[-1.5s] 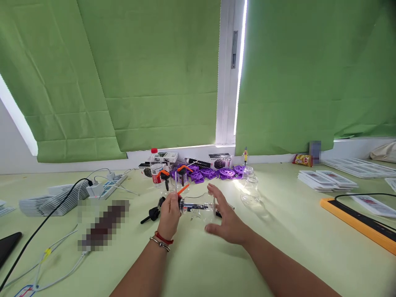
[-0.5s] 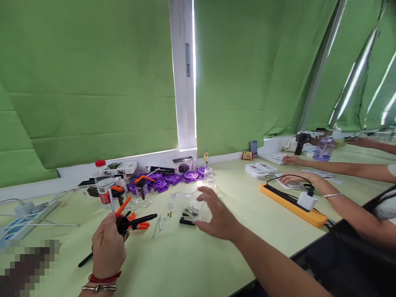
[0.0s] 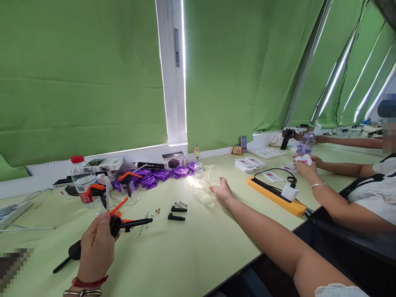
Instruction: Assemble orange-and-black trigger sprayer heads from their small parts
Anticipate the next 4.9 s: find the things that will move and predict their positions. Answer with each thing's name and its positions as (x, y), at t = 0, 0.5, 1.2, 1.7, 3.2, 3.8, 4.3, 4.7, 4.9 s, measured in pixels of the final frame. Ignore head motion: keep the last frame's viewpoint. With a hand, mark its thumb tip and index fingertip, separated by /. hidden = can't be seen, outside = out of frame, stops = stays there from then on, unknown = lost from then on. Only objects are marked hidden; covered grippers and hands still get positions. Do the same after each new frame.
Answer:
orange-and-black sprayer head: (115, 225) (117, 226) (126, 212) (142, 219) (143, 220) (143, 218) (144, 218) (143, 217) (129, 213)
black plastic tube: (143, 222) (146, 226) (143, 236) (153, 244) hidden hidden hidden hidden hidden
left hand: (108, 213)/(115, 218) (112, 215)/(120, 224) (148, 236)/(124, 203) (155, 246)/(145, 211) (155, 236)/(145, 220) (154, 235)/(145, 220) (157, 235)/(145, 220) (157, 234)/(143, 214) (150, 231)/(132, 206)
right hand: (210, 187)/(219, 178) (195, 188)/(200, 171) (143, 227)/(141, 244) (143, 235)/(146, 247) (162, 230)/(156, 234) (163, 230)/(157, 232) (163, 231)/(158, 232) (166, 224)/(159, 226) (167, 227)/(160, 231)

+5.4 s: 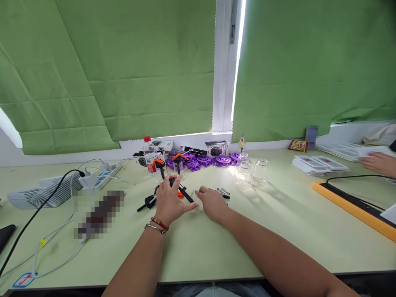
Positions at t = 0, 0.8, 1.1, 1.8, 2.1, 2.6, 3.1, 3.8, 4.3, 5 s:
orange-and-black sprayer head: (176, 184) (175, 197) (173, 199) (173, 199) (173, 199) (173, 199) (173, 199) (173, 199) (173, 199) hidden
small metal spring: hidden hidden hidden (204, 206) (204, 206) (204, 207) (199, 194) (197, 192) (190, 187) (188, 187)
left hand: (195, 203)/(182, 177) (190, 210)/(184, 198) (204, 206)/(203, 197) (201, 209)/(200, 213) (200, 209)/(199, 212) (200, 208)/(201, 211) (197, 199)/(197, 206) (195, 196)/(194, 203) (188, 191)/(190, 197) (186, 190)/(188, 196)
right hand: (202, 200)/(196, 197) (225, 210)/(224, 211) (226, 212)/(229, 215) (225, 214)/(224, 213) (220, 212)/(218, 208) (220, 205)/(221, 198) (209, 210)/(207, 209) (211, 202)/(207, 202) (196, 203)/(197, 206) (203, 196)/(200, 198)

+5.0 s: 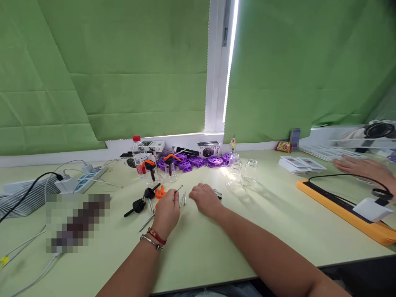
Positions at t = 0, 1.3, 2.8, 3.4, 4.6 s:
orange-and-black sprayer head: hidden hidden (171, 200) (186, 208) (158, 189)
left hand: (178, 192)/(179, 198) (185, 194)/(184, 199) (170, 206)/(174, 195) (189, 214)/(192, 194) (160, 192)/(158, 180)
right hand: (195, 197)/(192, 200) (216, 189)/(210, 191) (211, 185)/(209, 185) (191, 215)/(183, 198) (187, 202)/(181, 206)

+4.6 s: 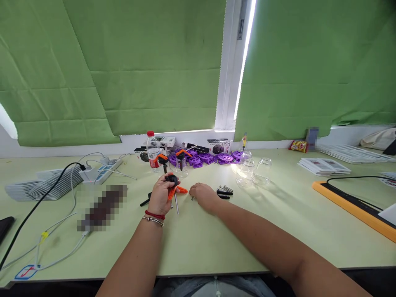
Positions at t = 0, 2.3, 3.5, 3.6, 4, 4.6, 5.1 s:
orange-and-black sprayer head: (173, 182) (152, 191) stops
clear plastic bottle: (164, 169) (164, 169) (203, 198) (202, 229) (194, 228) (183, 227) (184, 225)
orange-and-black sprayer head: (162, 159) (162, 159) (186, 172) (196, 190) (192, 192) (188, 193) (187, 192)
left hand: (174, 185)/(172, 174) (151, 185)/(145, 183) (194, 177)/(194, 171) (207, 187)/(204, 188) (200, 188)/(198, 192) (191, 182)/(191, 189) (190, 181)/(189, 188)
right hand: (198, 197)/(192, 200) (188, 195)/(180, 193) (230, 173)/(221, 179) (228, 174)/(221, 187) (217, 181)/(221, 195) (215, 187)/(214, 191) (214, 185)/(214, 191)

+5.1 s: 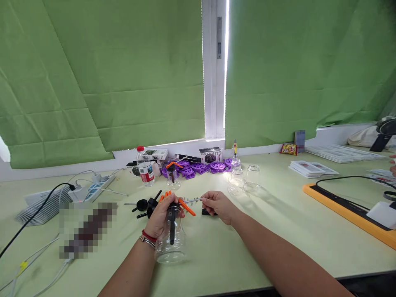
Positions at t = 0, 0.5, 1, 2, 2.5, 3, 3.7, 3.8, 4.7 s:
clear plastic bottle: (171, 242) (169, 240) (166, 236) (165, 225) (188, 213) (189, 212) (191, 211) (191, 212) (198, 205)
orange-and-black sprayer head: (174, 206) (173, 206) (170, 205) (158, 200) (168, 201) (168, 203) (168, 205) (168, 206) (157, 203)
left hand: (176, 195)/(176, 202) (174, 194)/(174, 201) (171, 191)/(172, 199) (158, 188)/(162, 191) (169, 193)/(170, 191) unknown
right hand: (201, 197)/(202, 203) (201, 198)/(199, 196) (202, 198)/(203, 194) (196, 198)/(197, 199) (190, 206)/(192, 206) (192, 222)/(192, 190) (193, 223)/(187, 203) (195, 223)/(182, 214) (218, 213)/(207, 204)

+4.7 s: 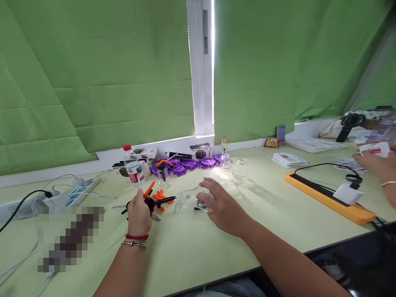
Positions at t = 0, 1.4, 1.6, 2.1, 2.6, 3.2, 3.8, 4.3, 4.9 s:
clear plastic bottle: (191, 201) (214, 171) stops
orange-and-black sprayer head: (148, 203) (164, 204) (167, 197) (169, 195) (171, 193) (176, 198) stops
left hand: (144, 188)/(152, 198) (163, 192)/(165, 197) (177, 201)/(166, 187) (180, 201)/(168, 189) (186, 215)/(171, 187) (186, 219)/(175, 191) (184, 217)/(177, 195) (187, 215)/(178, 199) (190, 214)/(179, 201)
right hand: (210, 207)/(199, 199) (182, 208)/(185, 214) (186, 202)/(187, 212) (184, 203)/(183, 218) (182, 210)/(179, 216) (182, 218)/(186, 221) (182, 216)/(190, 220) (192, 208)/(183, 208) (191, 206)/(183, 208)

